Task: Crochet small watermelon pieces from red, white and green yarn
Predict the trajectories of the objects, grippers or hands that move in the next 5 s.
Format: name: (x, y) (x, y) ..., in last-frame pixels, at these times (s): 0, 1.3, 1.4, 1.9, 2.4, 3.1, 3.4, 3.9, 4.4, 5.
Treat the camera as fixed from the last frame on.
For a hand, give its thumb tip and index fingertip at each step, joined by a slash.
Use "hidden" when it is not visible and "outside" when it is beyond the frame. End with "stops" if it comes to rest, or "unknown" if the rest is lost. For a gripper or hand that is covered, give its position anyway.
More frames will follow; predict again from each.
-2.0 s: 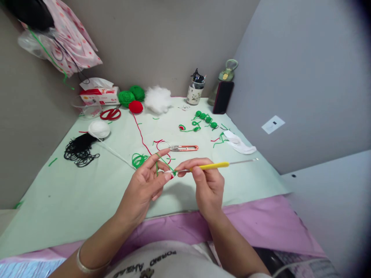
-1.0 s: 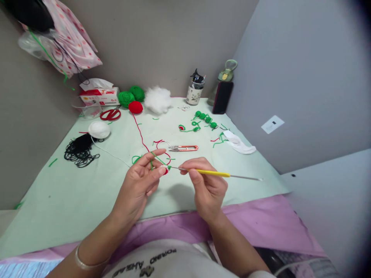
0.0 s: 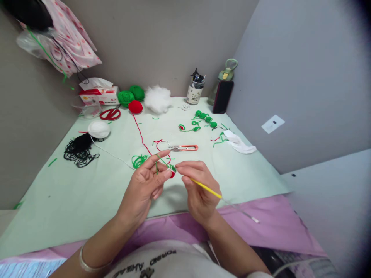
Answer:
yellow-handled crochet hook: (209, 190) (214, 175) (207, 190) (205, 178) (204, 167) (199, 201) (214, 169) (215, 168) (205, 161) (212, 175)
loose green working yarn: (140, 161) (139, 161) (139, 161) (140, 162) (139, 162) (139, 161) (139, 163) (140, 165) (160, 165) (159, 161)
left hand: (176, 172)/(170, 151) (174, 172)/(167, 147) (175, 174)/(165, 146) (178, 174)/(173, 155) (174, 168)/(174, 156) (172, 170)/(167, 151) (171, 167)/(171, 152) (171, 168)/(173, 156) stops
right hand: (183, 176)/(176, 171) (190, 172)/(179, 171) (181, 180)/(170, 175) (181, 171)/(173, 169) (187, 164)/(178, 166) (177, 181)/(166, 174) (191, 166)/(180, 165) (191, 164)/(182, 163) (193, 162)/(183, 167) (189, 169)/(178, 169)

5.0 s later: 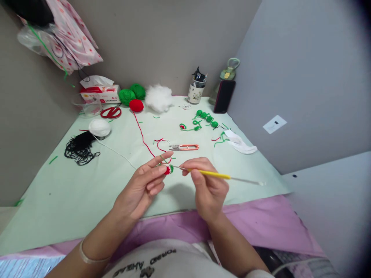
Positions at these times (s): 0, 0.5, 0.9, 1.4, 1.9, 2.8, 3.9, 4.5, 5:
yellow-handled crochet hook: (214, 175) (208, 179) (206, 169) (205, 158) (206, 158) (212, 180) (213, 165) (216, 168) (218, 169)
left hand: (173, 167)/(174, 155) (173, 168)/(175, 158) (177, 170)/(178, 154) (175, 172)/(177, 157) (176, 170)/(177, 157) (173, 167)/(175, 155) (174, 167)/(174, 160) stops
right hand: (192, 168)/(180, 168) (185, 169)/(175, 168) (184, 166)/(174, 166) (194, 158)/(186, 164) (195, 157)/(186, 163) (189, 171)/(178, 168) (197, 163)/(188, 163) (196, 165)/(187, 166) (198, 165)/(188, 166)

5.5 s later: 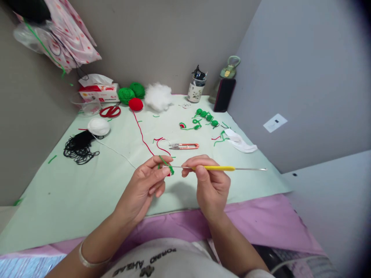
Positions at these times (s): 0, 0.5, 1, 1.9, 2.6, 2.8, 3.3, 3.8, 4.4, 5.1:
yellow-handled crochet hook: (218, 168) (217, 169) (210, 161) (215, 163) (218, 165) (216, 164) (215, 165) (215, 169) (210, 168) (210, 170)
loose green working yarn: (161, 160) (161, 160) (159, 164) (157, 160) (159, 160) (158, 160) (158, 160) (158, 161) (157, 160) (152, 161)
left hand: (174, 167)/(173, 162) (174, 166)/(174, 162) (179, 172)/(170, 145) (177, 169)/(172, 169) (174, 169)/(173, 170) (174, 168)/(172, 170) (174, 168)/(172, 171) (174, 170)/(173, 171) (175, 171)/(173, 156) (168, 172)/(167, 157)

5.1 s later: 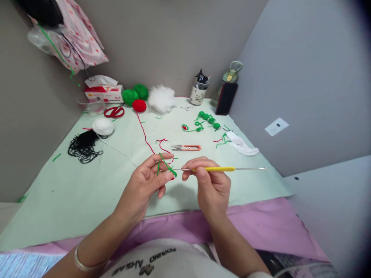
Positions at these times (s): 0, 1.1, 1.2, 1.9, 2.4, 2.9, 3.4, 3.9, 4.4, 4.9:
yellow-handled crochet hook: (218, 169) (201, 163) (203, 166) (208, 178) (206, 169) (208, 172) (212, 168) (221, 183) (217, 170) (225, 172)
small crocheted watermelon piece: (173, 175) (176, 177) (175, 176) (176, 170) (179, 174) (179, 175) (175, 168) (177, 167) stops
loose green working yarn: (159, 160) (159, 159) (159, 159) (156, 163) (157, 169) (158, 170) (166, 155) (166, 155) (163, 158) (163, 156)
left hand: (176, 171)/(174, 157) (182, 176)/(173, 147) (181, 175)/(172, 148) (169, 164)/(169, 147) (120, 140)/(121, 137) (150, 140)/(169, 171) (179, 167)/(179, 155) (180, 166)/(180, 154) (184, 169)/(180, 146) (180, 167)/(177, 147)
right hand: (198, 166)/(189, 169) (191, 162)/(183, 168) (189, 165)/(181, 168) (181, 169)/(183, 171) (183, 170)/(189, 170) (182, 172)/(190, 173) (195, 163)/(187, 164) (196, 171)/(186, 168) (199, 165)/(188, 165) (203, 167)/(190, 171)

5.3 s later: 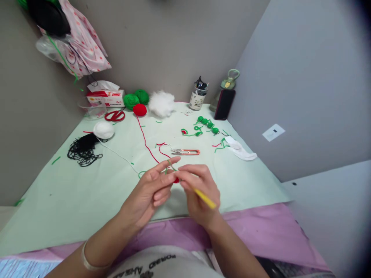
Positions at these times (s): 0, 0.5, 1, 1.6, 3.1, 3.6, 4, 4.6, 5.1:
yellow-handled crochet hook: (205, 198) (191, 206) (209, 167) (208, 203) (216, 174) (217, 170) (198, 200) (212, 164) (201, 199)
small crocheted watermelon piece: (176, 179) (171, 175) (177, 174) (175, 176) (172, 172) (173, 170) (176, 178) stops
loose green working yarn: (169, 163) (163, 169) (166, 162) (162, 162) (162, 162) (163, 160) (170, 164) (166, 162) (168, 163)
right hand: (185, 180)/(174, 175) (179, 178)/(169, 176) (194, 165)/(184, 168) (184, 185)/(173, 179) (195, 171)/(184, 171) (197, 166)/(186, 169) (184, 178)/(173, 174) (200, 163)/(188, 169) (183, 179)/(174, 175)

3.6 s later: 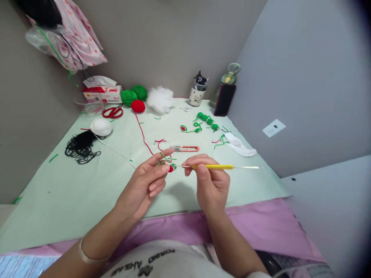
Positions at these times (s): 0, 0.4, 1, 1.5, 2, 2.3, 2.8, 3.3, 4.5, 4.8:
yellow-handled crochet hook: (216, 167) (197, 197) (211, 161) (200, 197) (191, 202) (207, 170) (215, 164) (218, 174) (209, 158) (219, 176)
small crocheted watermelon piece: (172, 168) (174, 175) (176, 172) (175, 173) (172, 171) (176, 172) (176, 173) (172, 168) (177, 173) (175, 170)
loose green working yarn: (161, 157) (168, 161) (164, 159) (167, 161) (165, 166) (165, 159) (163, 159) (164, 159) (168, 160) (164, 158)
left hand: (174, 166)/(175, 152) (178, 166)/(180, 158) (177, 169)/(178, 158) (178, 169)/(178, 155) (181, 170)/(180, 156) (177, 168)/(177, 156) (175, 168)/(176, 158) (175, 167)/(177, 155) (177, 167)/(179, 159) (175, 168)/(176, 157)
right hand: (196, 163)/(184, 166) (182, 175)/(171, 172) (199, 160)/(187, 166) (182, 176)/(172, 172) (181, 176)/(169, 173) (189, 166)/(180, 168) (199, 165)/(188, 167) (196, 169)/(185, 167) (199, 158)/(189, 164) (195, 171)/(184, 169)

